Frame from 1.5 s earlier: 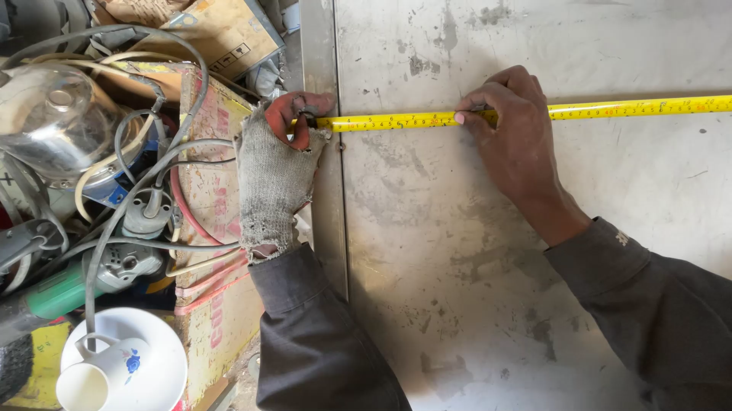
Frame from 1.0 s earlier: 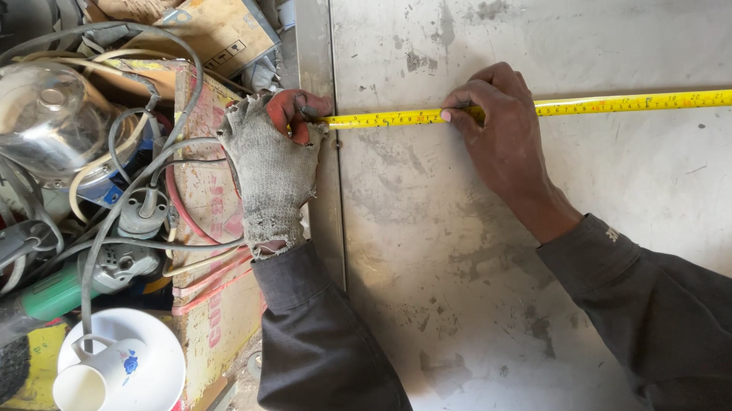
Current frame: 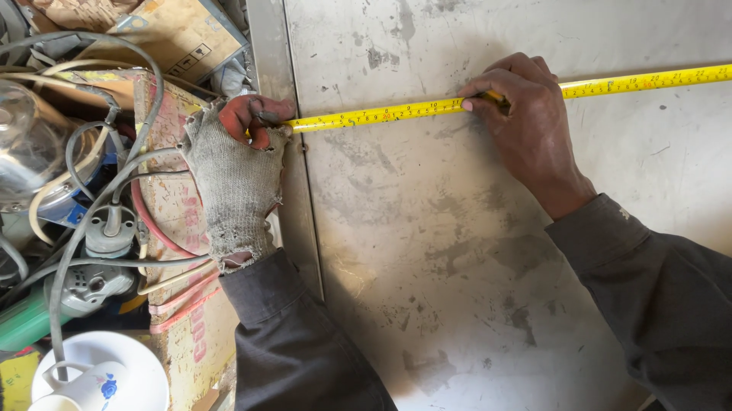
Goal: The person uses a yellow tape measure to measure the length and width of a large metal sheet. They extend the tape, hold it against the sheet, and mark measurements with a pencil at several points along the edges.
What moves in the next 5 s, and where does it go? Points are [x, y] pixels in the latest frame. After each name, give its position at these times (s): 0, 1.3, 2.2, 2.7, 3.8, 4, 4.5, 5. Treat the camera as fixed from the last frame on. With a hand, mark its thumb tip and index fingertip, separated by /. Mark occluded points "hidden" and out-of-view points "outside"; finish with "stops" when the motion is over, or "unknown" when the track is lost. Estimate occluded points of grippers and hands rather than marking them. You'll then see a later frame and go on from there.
left hand: [257, 138]/[287, 112] [256, 139]/[287, 113] [258, 138]/[286, 113] [253, 139]/[286, 112] [253, 140]/[283, 112] [258, 139]/[286, 113] [252, 139]/[285, 111] [284, 136]/[272, 108]

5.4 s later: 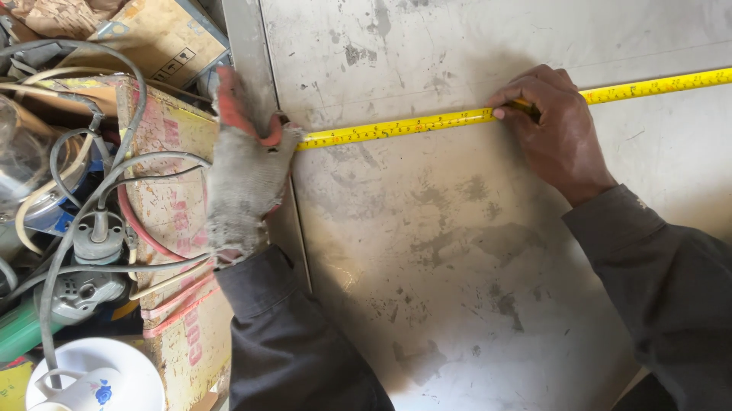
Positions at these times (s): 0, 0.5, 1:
left hand: [286, 125]/[222, 71] [310, 121]/[304, 75] [310, 141]/[303, 133]

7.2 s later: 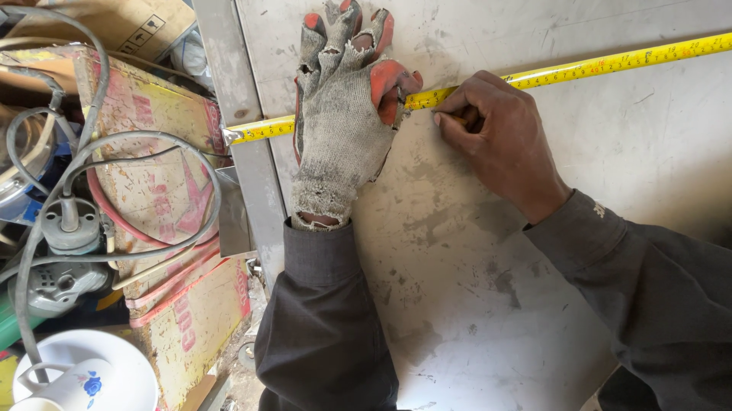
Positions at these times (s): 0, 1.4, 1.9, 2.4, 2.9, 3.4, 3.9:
yellow tape measure: [432, 98] [434, 100] [460, 99] [431, 100] stops
short yellow pencil: [460, 119] hidden [492, 80] [458, 117] stops
left hand: [386, 96]/[411, 76] [385, 101]/[411, 87] [383, 102]/[411, 91] stops
right hand: [439, 118]/[441, 119] [448, 106]/[451, 109] [484, 91]/[484, 74] [442, 118]/[441, 112] [441, 118]/[444, 115] stops

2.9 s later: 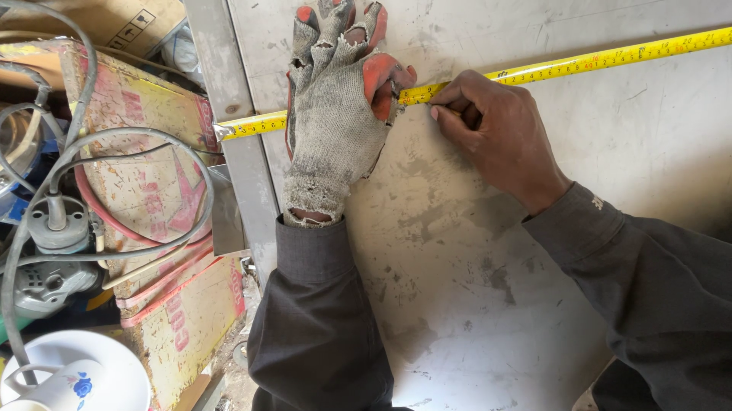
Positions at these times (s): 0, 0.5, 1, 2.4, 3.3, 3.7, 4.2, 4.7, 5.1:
yellow tape measure: [426, 94] [424, 95] [424, 95] [464, 86] [587, 80] [574, 75] [582, 74] [583, 74] [593, 69]
short yellow pencil: [453, 111] [452, 113] [451, 113] [517, 75] [656, 55] [676, 45] [676, 45] [674, 45] [681, 42]
left hand: [381, 92]/[399, 82] [379, 97]/[401, 83] [379, 95]/[401, 84] [385, 98]/[403, 90] [390, 116]/[403, 82] [395, 98]/[411, 75] [409, 103]/[442, 78] [407, 101]/[437, 81] [419, 94]/[440, 83]
right hand: [436, 111]/[440, 108] [436, 112]/[441, 112] [436, 112]/[441, 111] [493, 79]/[496, 88] [627, 61]/[628, 60] [639, 56]/[645, 49] [636, 53]/[648, 47] [636, 54]/[647, 47] [643, 53]/[656, 47]

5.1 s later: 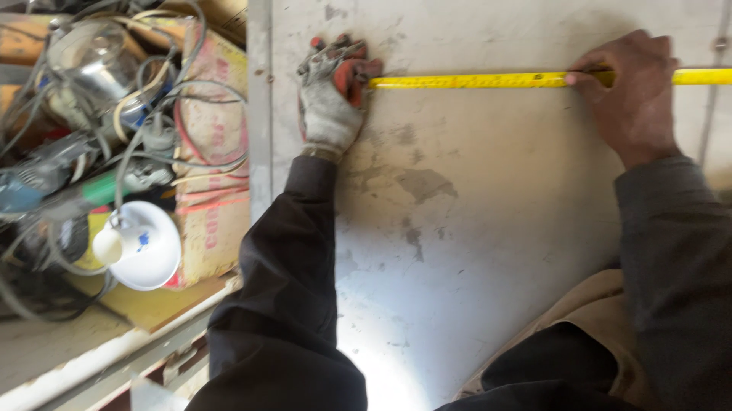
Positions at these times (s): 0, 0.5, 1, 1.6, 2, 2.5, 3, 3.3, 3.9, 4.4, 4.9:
yellow tape measure: [503, 80] [541, 78] [539, 76] [531, 76] [527, 77] [526, 77] [527, 76] [523, 77] [529, 74] [535, 71] [527, 73]
short yellow pencil: [597, 71] outside outside [714, 65] [708, 60] [711, 59] [709, 62] [708, 63] [709, 61] [702, 60] [702, 60]
right hand: [567, 77]/[576, 72] outside [695, 75]/[710, 54] [673, 71]/[687, 60] [663, 73]/[683, 62] stops

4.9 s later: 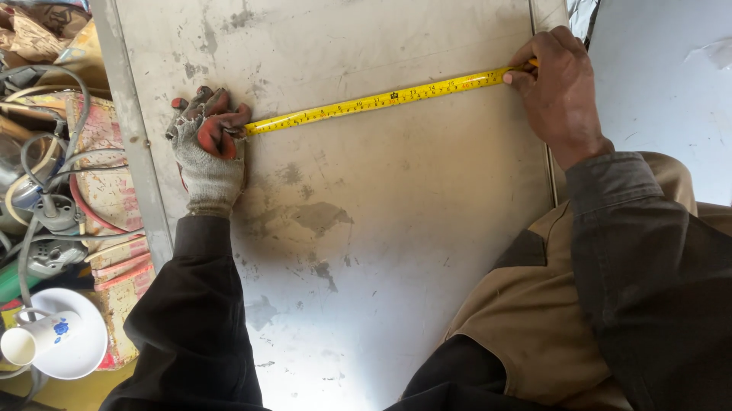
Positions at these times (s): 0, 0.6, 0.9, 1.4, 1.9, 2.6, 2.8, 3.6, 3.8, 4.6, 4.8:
short yellow pencil: [531, 63] [532, 62] [531, 62] [529, 63] [529, 65] [537, 64] [536, 67] [534, 82] stops
left hand: [228, 120]/[251, 113] [232, 119]/[251, 115] [224, 121]/[249, 115] [237, 118]/[250, 117] [360, 89]/[346, 59] [463, 87]/[492, 68] [468, 82]/[493, 54] stops
right hand: [507, 75]/[515, 68] [508, 74]/[515, 65] [507, 75]/[514, 66] [508, 76]/[518, 66] [511, 73]/[522, 68] [513, 73]/[524, 69] [562, 49]/[547, 40] [519, 84]/[527, 78] stops

